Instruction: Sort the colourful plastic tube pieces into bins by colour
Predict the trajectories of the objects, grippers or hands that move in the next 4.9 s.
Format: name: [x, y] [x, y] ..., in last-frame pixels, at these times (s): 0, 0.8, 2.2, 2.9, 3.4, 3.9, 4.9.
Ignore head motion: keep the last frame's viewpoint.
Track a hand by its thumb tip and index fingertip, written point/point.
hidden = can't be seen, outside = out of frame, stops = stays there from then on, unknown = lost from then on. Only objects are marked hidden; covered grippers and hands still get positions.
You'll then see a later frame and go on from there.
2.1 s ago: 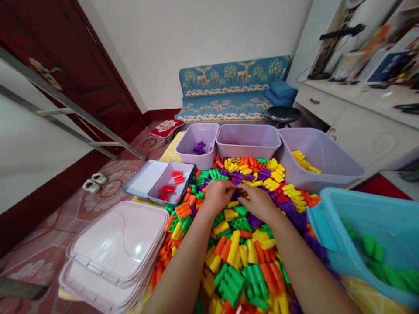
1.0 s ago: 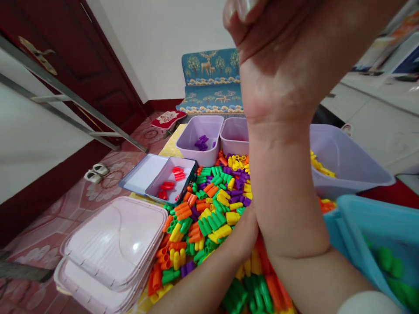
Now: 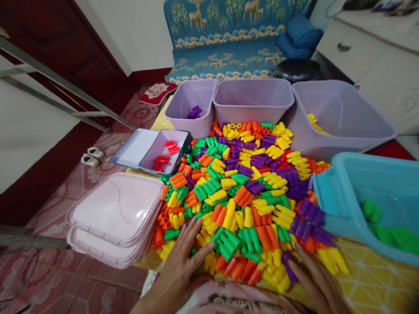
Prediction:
pile of colourful tube pieces: [244, 201] [240, 170] [239, 170] [243, 171] [244, 166] [245, 170] [234, 170]
left hand: [205, 267]/[216, 243] [231, 172]/[232, 141] [213, 199]/[207, 171] [232, 222]/[240, 195] [232, 158]/[233, 136] [230, 175]/[232, 168] [223, 157]/[224, 133]

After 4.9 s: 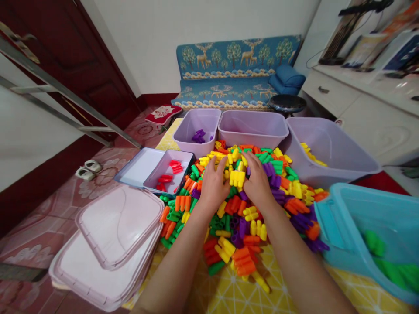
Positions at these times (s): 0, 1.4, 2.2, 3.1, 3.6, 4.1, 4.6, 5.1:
yellow tube piece: [237, 179] [302, 137] hidden hidden hidden hidden hidden hidden
yellow tube piece: hidden hidden [255, 191] [319, 153] hidden hidden hidden hidden
bunch of green tube pieces: hidden hidden hidden hidden hidden [253, 169] [255, 174] [253, 178]
purple tube piece: hidden hidden hidden [248, 169] [248, 169] [248, 169] [248, 169] [239, 176]
left hand: [226, 180]/[228, 158] [230, 172]/[229, 174] [229, 171]/[230, 168] [238, 179]/[237, 171] [237, 178]/[237, 172] [236, 178]/[236, 171] [236, 178]/[237, 172] [241, 184]/[242, 172]
right hand: [241, 172]/[242, 153] [299, 155]/[300, 152] [250, 191]/[247, 181] [306, 156]/[310, 152] [271, 164]/[278, 149] [263, 174]/[253, 164] [256, 179]/[251, 164] [248, 179]/[246, 174]

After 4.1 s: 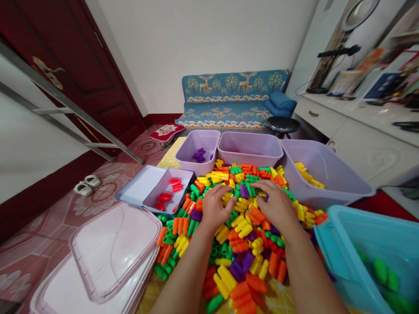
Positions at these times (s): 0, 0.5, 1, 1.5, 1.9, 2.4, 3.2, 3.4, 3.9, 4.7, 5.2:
bunch of green tube pieces: [251, 189] [253, 194] [252, 198] [382, 205] [408, 229] [395, 279] [395, 279] [395, 279] [395, 279] hidden hidden
green tube piece: hidden hidden hidden hidden hidden [275, 198] [239, 220] [238, 217] [391, 202] [402, 282] [402, 282]
purple tube piece: [244, 191] [244, 191] [236, 197] [238, 196] [238, 195] [240, 196] [233, 190] [231, 189] [227, 186] [222, 183] [222, 183]
left hand: [235, 198]/[235, 191] [235, 198]/[235, 192] [239, 204]/[241, 192] [239, 202]/[237, 195] [239, 202]/[237, 194] [237, 200]/[236, 196] [228, 193]/[226, 183] [224, 192]/[222, 182] [227, 193]/[229, 189] [235, 201]/[239, 194] [236, 202]/[239, 195]
right hand: [261, 194]/[251, 184] [255, 199]/[249, 184] [246, 199]/[245, 194] [313, 183]/[297, 185] outside [286, 187]/[284, 186] [242, 229]/[236, 211] [240, 222]/[236, 210] [392, 196]/[380, 195] [268, 211]/[256, 201] [238, 200]/[237, 193]

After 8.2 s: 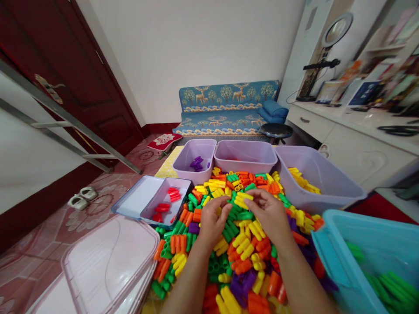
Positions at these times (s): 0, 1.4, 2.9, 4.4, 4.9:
left hand: [230, 205]/[231, 200] [223, 202]/[217, 188] [221, 203]/[225, 199] [229, 204]/[224, 193] [231, 206]/[227, 196]
right hand: [246, 199]/[246, 195] [233, 215]/[232, 205] [255, 197]/[260, 187] [237, 206]/[235, 199] unknown

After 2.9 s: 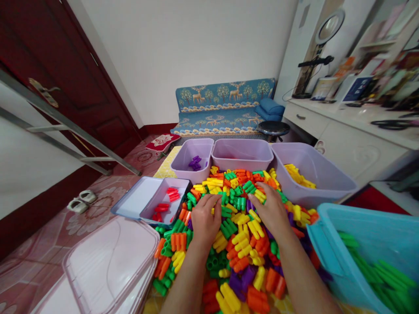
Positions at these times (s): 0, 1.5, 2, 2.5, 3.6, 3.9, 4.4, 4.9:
orange tube piece: hidden [225, 199] [225, 199] [225, 198] [236, 209] [235, 161] [229, 157] [229, 157]
yellow tube piece: hidden hidden hidden hidden hidden [247, 212] [249, 213] [230, 203]
left hand: [218, 200]/[223, 196] [227, 201]/[222, 191] [228, 203]/[225, 194] [225, 202]/[220, 191] [225, 201]/[225, 196] [223, 201]/[223, 197] [223, 201]/[224, 198] [226, 205]/[227, 197]
right hand: [252, 193]/[256, 183] [235, 203]/[232, 196] unknown

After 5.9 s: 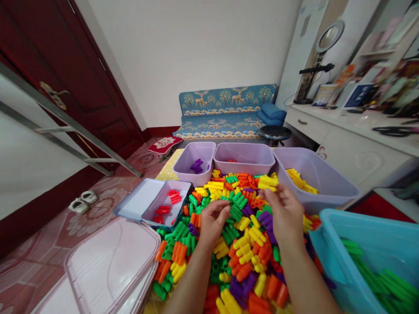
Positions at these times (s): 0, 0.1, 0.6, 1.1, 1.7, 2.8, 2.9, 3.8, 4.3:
yellow tube piece: [268, 183] [300, 174] [315, 188] stops
green tube piece: [236, 212] [236, 212] [236, 212] [228, 203] [230, 209] [228, 207] [228, 207] [220, 208] [218, 208]
orange tube piece: hidden hidden hidden hidden hidden [255, 208] [253, 209] [242, 223] [231, 158]
left hand: [230, 208]/[230, 204] [230, 208]/[230, 205] [223, 208]/[224, 202] [233, 218]/[232, 200] [233, 216]/[232, 202] [232, 211]/[228, 202] [232, 211]/[228, 202] [222, 206]/[226, 201] [220, 206]/[222, 199]
right hand: [266, 192]/[269, 183] [284, 188]/[289, 180] [244, 207]/[245, 191] [233, 212]/[229, 195] [235, 209]/[233, 204] [255, 211]/[251, 200] [254, 211]/[247, 200] [242, 219]/[239, 217] [252, 199]/[252, 189]

